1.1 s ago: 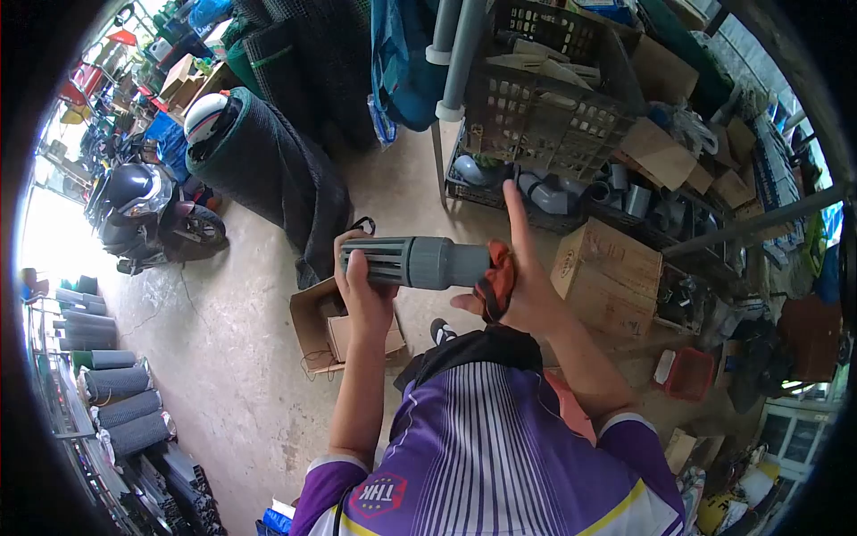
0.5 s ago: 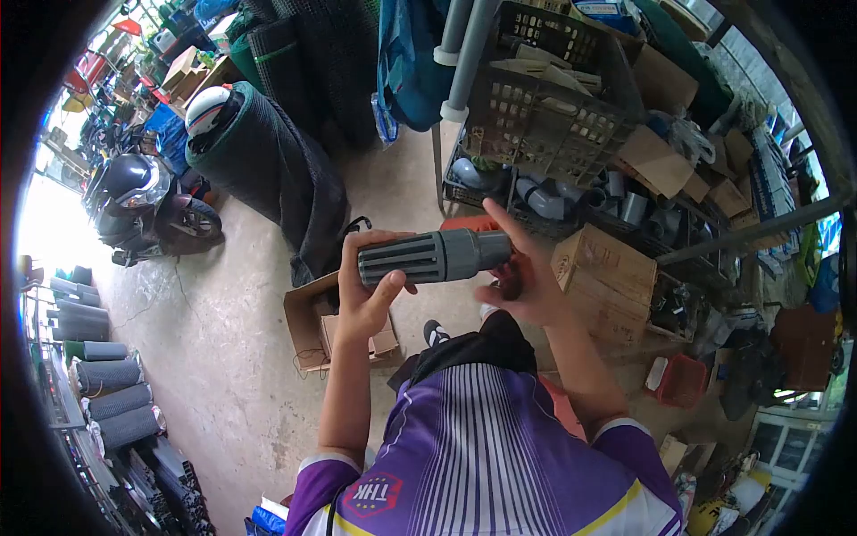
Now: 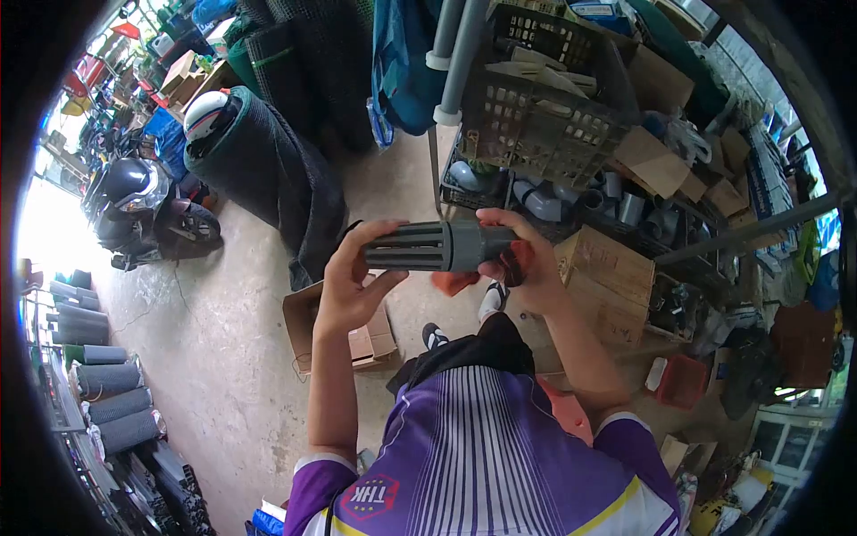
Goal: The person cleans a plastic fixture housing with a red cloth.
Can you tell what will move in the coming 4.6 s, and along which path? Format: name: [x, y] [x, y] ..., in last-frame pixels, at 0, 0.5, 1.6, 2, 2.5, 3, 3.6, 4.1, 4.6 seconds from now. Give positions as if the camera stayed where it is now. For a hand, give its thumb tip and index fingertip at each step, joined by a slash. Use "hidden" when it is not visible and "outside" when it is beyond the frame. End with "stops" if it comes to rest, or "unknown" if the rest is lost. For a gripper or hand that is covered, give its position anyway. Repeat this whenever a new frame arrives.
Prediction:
grey slotted plastic fixture housing: [441, 247] [456, 246] [447, 262] [448, 267] [437, 275] [457, 249] [553, 191] [610, 53] [573, 41]
red cloth: [514, 263] [527, 262] [509, 288] [495, 307] [491, 309] [535, 252] [586, 241] [659, 185] [666, 242]
left hand: [409, 274]/[389, 220] [419, 257]/[402, 218] [399, 237]/[408, 246] [394, 241]/[406, 246] [394, 246]/[399, 248] [413, 250]/[416, 241] [535, 166]/[525, 172] [598, 56]/[583, 41] [571, 49]/[567, 30]
right hand: [476, 274]/[484, 217] [488, 273]/[494, 225] [483, 290]/[486, 240] [485, 289]/[486, 229] [479, 321]/[465, 262] [498, 269]/[530, 208] [590, 243]/[589, 175] [677, 182]/[690, 177] [672, 227]/[678, 232]

